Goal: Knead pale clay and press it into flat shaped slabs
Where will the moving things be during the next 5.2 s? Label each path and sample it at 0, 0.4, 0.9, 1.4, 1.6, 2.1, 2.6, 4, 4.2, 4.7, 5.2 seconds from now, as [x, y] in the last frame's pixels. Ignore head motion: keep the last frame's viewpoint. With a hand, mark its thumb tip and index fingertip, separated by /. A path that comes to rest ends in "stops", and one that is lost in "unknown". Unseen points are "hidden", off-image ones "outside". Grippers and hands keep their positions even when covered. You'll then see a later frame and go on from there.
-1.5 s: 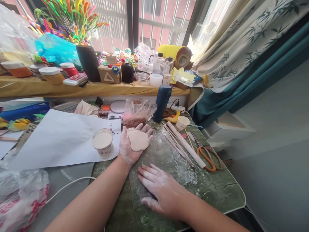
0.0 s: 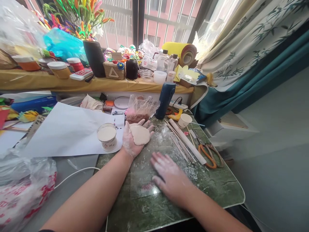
flat pale clay slab: [140, 134] [140, 134] [141, 134] [140, 134] [141, 134] [141, 135] [141, 134] [143, 135] [149, 135] [157, 139] [156, 153]
left hand: [127, 121]/[143, 120] [127, 121]/[143, 119] [128, 121]/[144, 120] [128, 120]/[145, 121] [129, 120]/[145, 120] [129, 120]/[144, 121] [129, 121]/[144, 121] [131, 118]/[151, 117] [137, 116]/[158, 118] [151, 121]/[162, 126] [151, 131]/[153, 129]
right hand: [151, 175]/[149, 158] [158, 179]/[155, 158] [165, 178]/[167, 154] [146, 180]/[148, 154] [175, 142]/[174, 132] [177, 123]/[181, 125] [172, 128]/[169, 130] [162, 138]/[160, 140] [162, 135]/[155, 141] [165, 136]/[158, 131] [163, 159]/[155, 155]

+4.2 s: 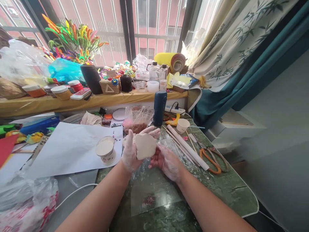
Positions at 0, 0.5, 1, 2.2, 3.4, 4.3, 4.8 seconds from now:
flat pale clay slab: [145, 146] [154, 148] [157, 163] [154, 174] [157, 168] [154, 175] [152, 177]
left hand: [131, 128]/[153, 128] [146, 131]/[159, 135] [147, 142]/[150, 139] [137, 135]/[133, 147] [142, 136]/[135, 146] stops
right hand: [158, 145]/[153, 151] [161, 145]/[155, 141] [163, 170]/[154, 165] [142, 141]/[145, 155] [162, 137]/[164, 152] [141, 144]/[149, 159] [139, 148]/[147, 161]

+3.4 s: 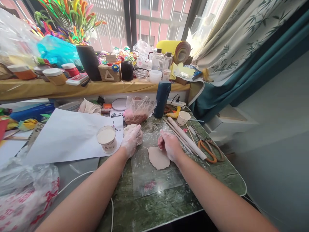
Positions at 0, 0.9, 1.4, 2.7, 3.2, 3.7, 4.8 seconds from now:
flat pale clay slab: [159, 158] [156, 164] [154, 166] [158, 159] [158, 159] [167, 160] [154, 160]
left hand: [144, 127]/[137, 137] [143, 127]/[137, 137] [142, 126]/[136, 137] [143, 127]/[138, 137] [148, 132]/[146, 141] [174, 167]/[170, 142] [143, 133]/[146, 134]
right hand: [165, 129]/[166, 143] [144, 134]/[151, 149] [141, 138]/[150, 152] [165, 130]/[158, 139] [184, 130]/[179, 128] [197, 131]/[189, 130] [150, 176]/[152, 149]

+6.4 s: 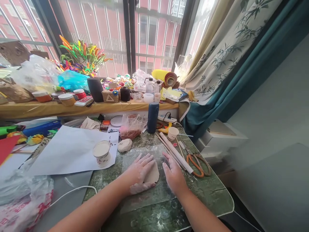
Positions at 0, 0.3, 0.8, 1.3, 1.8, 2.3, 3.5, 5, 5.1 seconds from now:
flat pale clay slab: [153, 173] [157, 176] [153, 173] [152, 173] [152, 178] [149, 178] [150, 172] [155, 165] [155, 164]
left hand: [156, 189]/[158, 161] [163, 182]/[165, 159] [154, 167]/[155, 154] [154, 189]/[152, 159] [154, 192]/[155, 165] [153, 190]/[155, 166] [151, 187]/[152, 165] [159, 165]/[159, 152] [159, 162]/[159, 150]
right hand: [165, 165]/[163, 153] [166, 168]/[162, 154] [167, 168]/[163, 154] [164, 162]/[160, 150] [161, 159]/[155, 150] [160, 160]/[155, 152] [161, 152]/[158, 148] [166, 173]/[159, 156] [166, 173]/[160, 156]

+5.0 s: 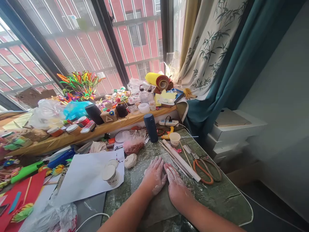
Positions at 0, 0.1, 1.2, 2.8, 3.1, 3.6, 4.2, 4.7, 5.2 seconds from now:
flat pale clay slab: [162, 177] [161, 175] [155, 159] hidden [150, 151] [151, 150] [154, 178] [151, 180] [150, 183]
left hand: [166, 176]/[164, 161] [165, 173]/[164, 159] [159, 160]/[154, 149] unknown
right hand: [174, 183]/[164, 167] [174, 183]/[164, 167] [172, 187]/[162, 170] [170, 187]/[162, 171] [170, 187]/[162, 171] [170, 187]/[162, 170] [171, 183]/[165, 170] [157, 158]/[154, 156] [151, 164]/[148, 162]

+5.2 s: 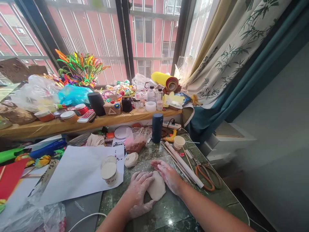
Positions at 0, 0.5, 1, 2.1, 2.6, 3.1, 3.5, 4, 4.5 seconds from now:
flat pale clay slab: [156, 186] [158, 188] [160, 188] [158, 190] [159, 189] [159, 189] [160, 193] [159, 193] [155, 189]
left hand: [151, 203]/[155, 180] [156, 190]/[154, 168] [160, 192]/[155, 171] [156, 188]/[153, 168] [170, 196]/[168, 172] [149, 160]/[151, 152] [163, 176]/[164, 162] [158, 175]/[166, 163] [155, 172]/[162, 163]
right hand: [157, 166]/[153, 163] [173, 163]/[163, 158] [164, 166]/[157, 161] [172, 167]/[166, 162] [178, 166]/[173, 162] [178, 166]/[172, 161] [179, 166]/[173, 162] [180, 166]/[173, 163] [177, 168]/[171, 165]

